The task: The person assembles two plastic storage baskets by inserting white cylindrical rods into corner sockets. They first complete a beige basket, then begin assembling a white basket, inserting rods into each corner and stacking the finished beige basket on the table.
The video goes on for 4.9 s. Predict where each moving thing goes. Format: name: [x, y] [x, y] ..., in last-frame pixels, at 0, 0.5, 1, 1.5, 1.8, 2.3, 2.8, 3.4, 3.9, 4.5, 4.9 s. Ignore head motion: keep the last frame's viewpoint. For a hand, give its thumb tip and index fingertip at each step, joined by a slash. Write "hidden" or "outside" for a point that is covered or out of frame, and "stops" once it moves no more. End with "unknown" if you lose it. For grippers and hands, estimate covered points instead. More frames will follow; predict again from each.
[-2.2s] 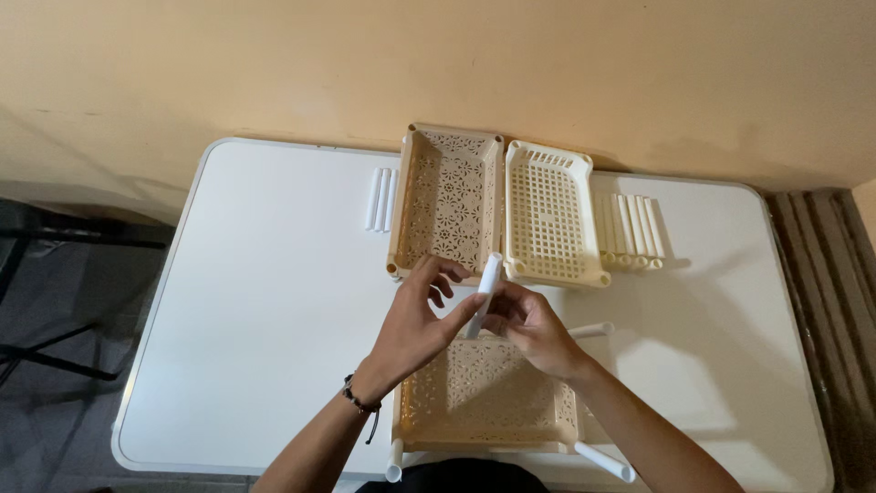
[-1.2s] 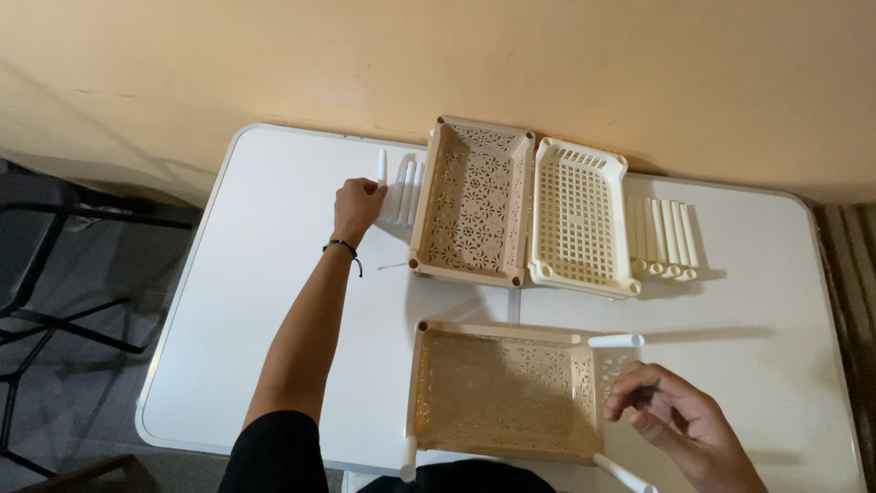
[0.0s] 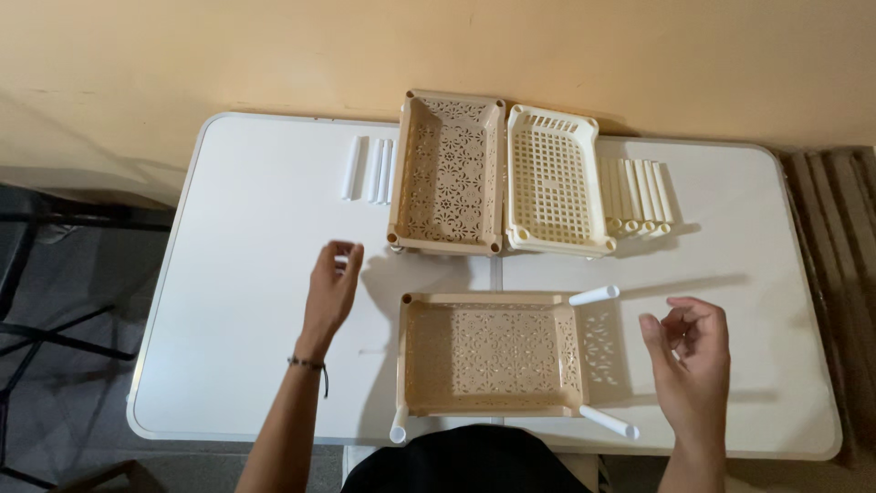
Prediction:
beige floral plastic basket: [493, 355] [488, 367] [471, 336] [434, 320] [416, 258] [443, 331] [439, 378] [422, 369] [424, 371] [434, 363] [459, 334]
white plastic rod: [594, 296] [596, 310] [606, 337] [562, 333] [529, 296] [572, 316] [537, 324] [522, 317] [518, 323] [539, 301] [594, 268]
white plastic rod: [608, 422] [608, 422] [601, 374] [590, 301] [565, 259] [551, 207] [475, 223] [472, 221] [492, 232] [461, 191] [383, 195]
white plastic rod: [400, 425] [400, 425] [423, 437] [418, 423] [405, 351] hidden hidden [478, 370] [489, 394] [507, 333] [544, 253]
left hand: [359, 249]/[358, 253] [399, 321]/[402, 329] [322, 288]/[341, 306] [413, 319]/[419, 251] [379, 290]/[373, 230] [434, 393]/[416, 268] [396, 337]/[442, 316] [390, 301]/[433, 307] [401, 294]/[426, 311] [365, 303]/[417, 303] [343, 378]/[382, 349]
right hand: [646, 316]/[669, 300] [604, 311]/[603, 301] [623, 387]/[627, 367] [584, 394]/[600, 380] [550, 353]/[564, 333] [566, 318]/[551, 293] [528, 323]/[520, 321] [526, 318]/[520, 302] [532, 332]/[524, 296] [562, 313]/[558, 285] [606, 284]/[580, 269]

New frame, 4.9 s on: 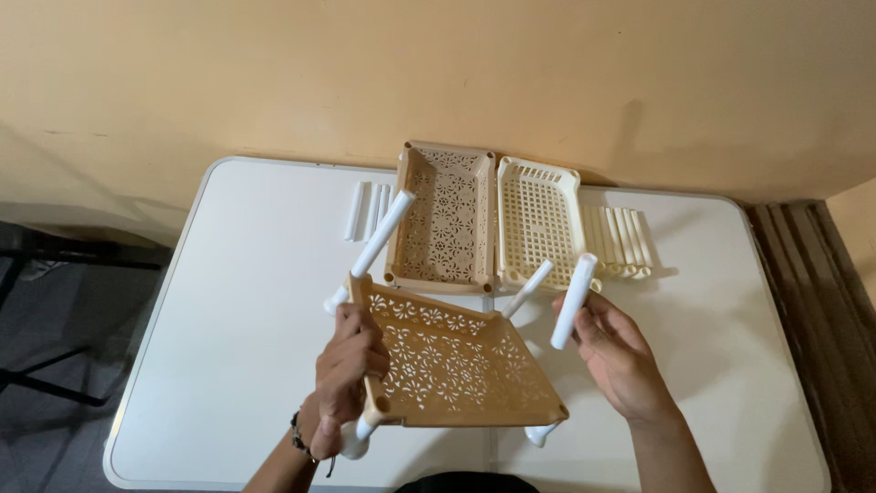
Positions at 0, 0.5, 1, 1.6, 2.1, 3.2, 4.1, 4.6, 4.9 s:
beige floral plastic basket: [452, 363] [484, 397] [470, 391] [464, 387] stops
white plastic rod: [574, 301] [547, 317] [524, 320] [482, 328] [439, 362] [361, 203] [360, 202] [354, 211] [354, 211]
white plastic rod: [383, 234] [391, 302] [379, 318] [370, 332] stops
white plastic rod: [528, 289] hidden hidden [548, 306] stops
left hand: [343, 403]/[378, 378] [397, 470]/[404, 432] [391, 464]/[386, 424] [396, 469]/[395, 429] [442, 387]/[429, 354] [363, 213]/[345, 213] [359, 207]/[338, 212] [324, 280]/[333, 285] [376, 366]/[361, 337]
right hand: [586, 317]/[561, 303] [552, 329]/[536, 314] [520, 339]/[513, 324] [482, 345]/[471, 332] [440, 385]/[430, 371] [465, 389]/[468, 388] [463, 392]/[466, 392] [477, 386]/[479, 386] [455, 392]/[461, 389]

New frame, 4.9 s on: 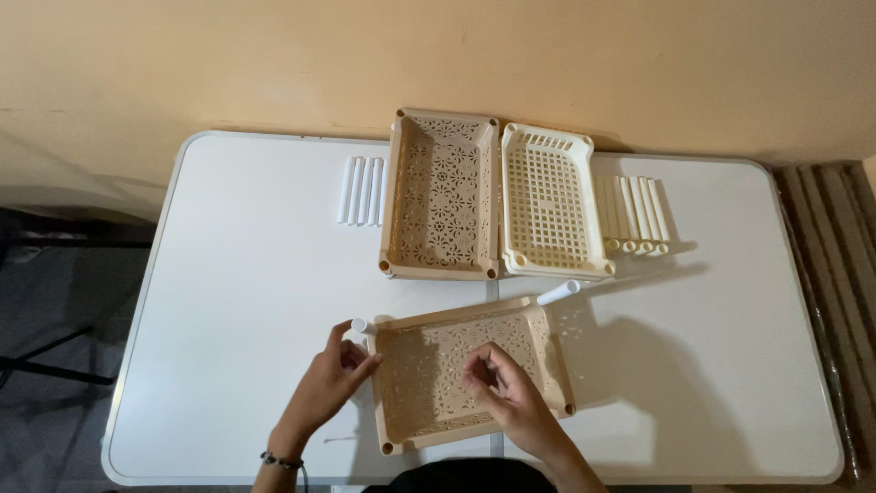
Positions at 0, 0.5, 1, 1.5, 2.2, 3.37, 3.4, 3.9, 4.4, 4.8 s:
beige floral plastic basket: [471, 375] [487, 390] [459, 429] [456, 446] [442, 438] [434, 431] [434, 431] [434, 429] [441, 433] [446, 406]
white plastic rod: [364, 327] [391, 354] [465, 368] [536, 355] [527, 343] [519, 336] [519, 337] [525, 332] [524, 338] [556, 303]
white plastic rod: [557, 293] [584, 299] [545, 294] [480, 318] [492, 328] hidden hidden hidden hidden [512, 308]
left hand: [377, 356]/[360, 325] [396, 377]/[386, 332] [331, 400]/[415, 357] [405, 392]/[452, 388] [385, 359]/[451, 376] [351, 344]/[447, 360] [352, 339]/[447, 360] [355, 336]/[453, 360] [374, 331]/[472, 359] [323, 324]/[415, 317]
right hand: [461, 383]/[467, 379] [379, 363]/[386, 348] [458, 383]/[457, 372] [555, 353]/[529, 355] [526, 362]/[517, 363] [537, 352]/[525, 323] [538, 356]/[525, 324] [546, 347]/[522, 329] [548, 358]/[542, 331] [594, 316]/[564, 318]

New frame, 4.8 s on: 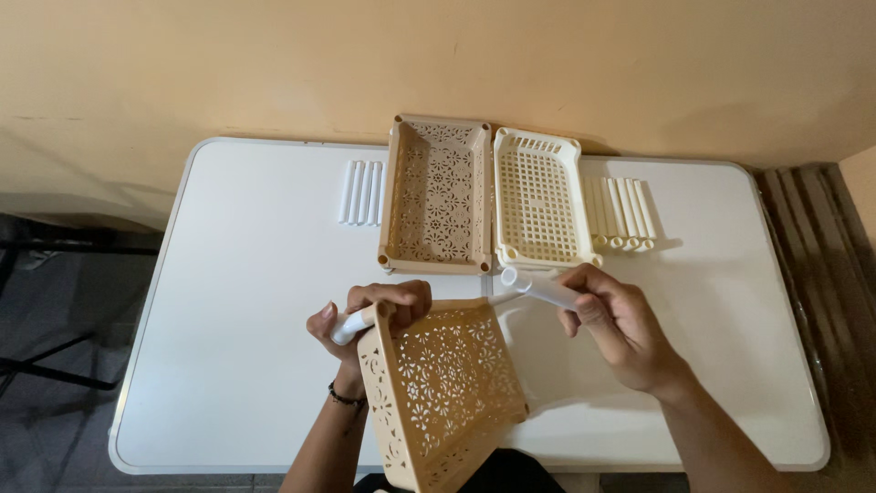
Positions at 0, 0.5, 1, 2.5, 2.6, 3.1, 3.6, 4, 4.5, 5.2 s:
beige floral plastic basket: [441, 390] [419, 374] [396, 371] [457, 351] [457, 351] [457, 351] [457, 351] [457, 351] [457, 351] [435, 382]
white plastic rod: [545, 290] [537, 284] [519, 294] [458, 313] [442, 316] [327, 212] [329, 181] [332, 183] [329, 190] [329, 190]
white plastic rod: [504, 297] [500, 306] [497, 312] [549, 282] [549, 282] [549, 282] [549, 282] [549, 282] [552, 283] [533, 367]
left hand: [324, 309]/[411, 304] [317, 268]/[384, 276] [293, 300]/[331, 307] [406, 313]/[408, 303] [428, 327]/[433, 307] [333, 224]/[334, 221] [333, 187]/[322, 187] [335, 182]/[322, 184] [350, 273]/[348, 281] [412, 376]/[397, 291]
right hand: [578, 298]/[552, 303] [542, 300]/[521, 299] [525, 308]/[506, 311] [466, 333]/[453, 309] [450, 338]/[441, 324] [448, 328]/[441, 319] [482, 356]/[478, 358] [549, 336]/[547, 342] [539, 295]/[542, 281] [542, 388]/[534, 362]

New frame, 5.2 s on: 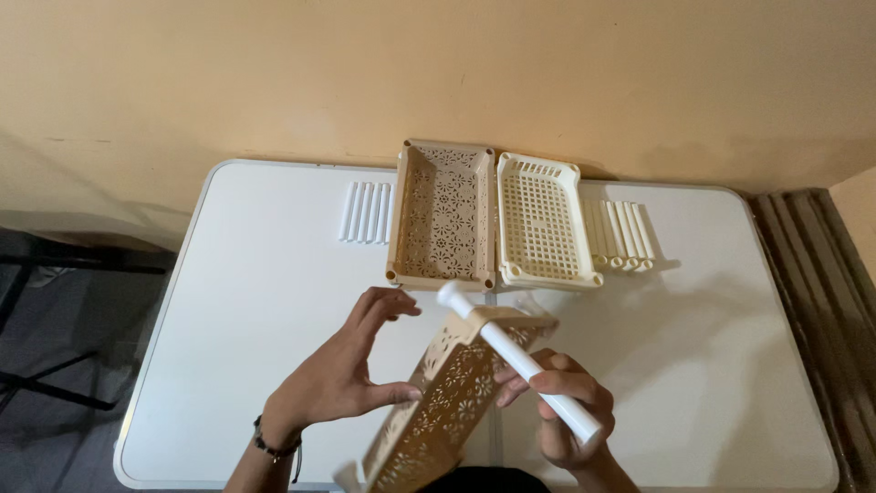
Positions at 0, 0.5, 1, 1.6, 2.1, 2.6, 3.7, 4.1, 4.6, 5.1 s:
beige floral plastic basket: [445, 397] [428, 402] [419, 403] [425, 415] [432, 416] [429, 405] [481, 366] [471, 377] [464, 375] [458, 368]
white plastic rod: [539, 382] [537, 387] [507, 368] [516, 397] [528, 405] [520, 390] [571, 312] [569, 348] [534, 354] [442, 344]
left hand: [423, 389]/[410, 307] [393, 360]/[452, 346] [401, 355]/[438, 345] [435, 400]/[448, 369] [437, 417]/[448, 378] [427, 414]/[444, 369] [399, 435]/[416, 405] [370, 411]/[392, 376] [379, 387]/[375, 374] [448, 349]/[450, 342]
right hand: [548, 403]/[541, 378] [570, 377]/[520, 376] [500, 385]/[517, 383] [505, 412]/[542, 419] [520, 407]/[574, 439] [518, 397]/[529, 389] [574, 324]/[558, 321] [568, 361]/[557, 359] [526, 362]/[529, 358] [454, 364]/[461, 342]

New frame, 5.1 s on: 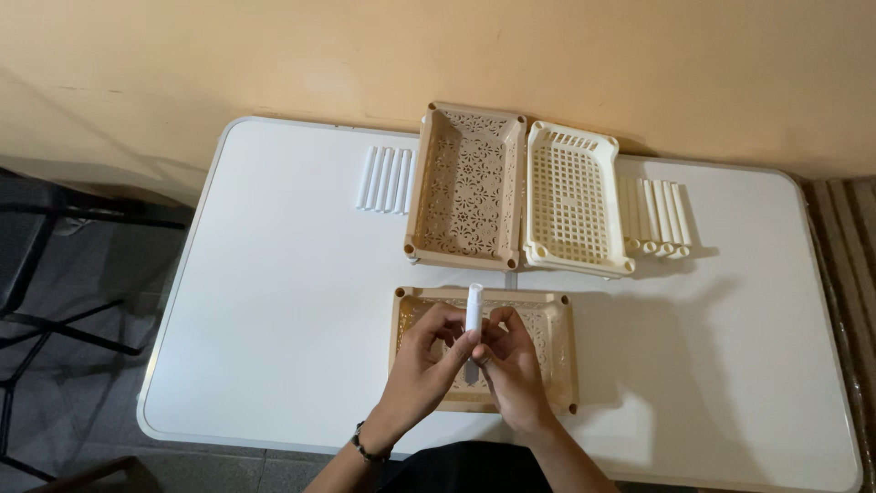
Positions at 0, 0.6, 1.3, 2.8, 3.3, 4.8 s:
beige floral plastic basket: [483, 351] [483, 351] [483, 351] [494, 364] [498, 377] [547, 405]
white plastic rod: [472, 330] [342, 180] [354, 168] [364, 180] stops
left hand: [476, 333]/[476, 325] [344, 174]/[333, 179] [357, 166]/[348, 171] [351, 388]/[362, 387] [362, 330]/[360, 309] [552, 468]/[492, 343]
right hand: [480, 348]/[486, 325] [512, 350]/[517, 349] [508, 355]/[518, 352] [654, 384]/[618, 370] [613, 401]/[629, 397] [555, 416]/[576, 368]

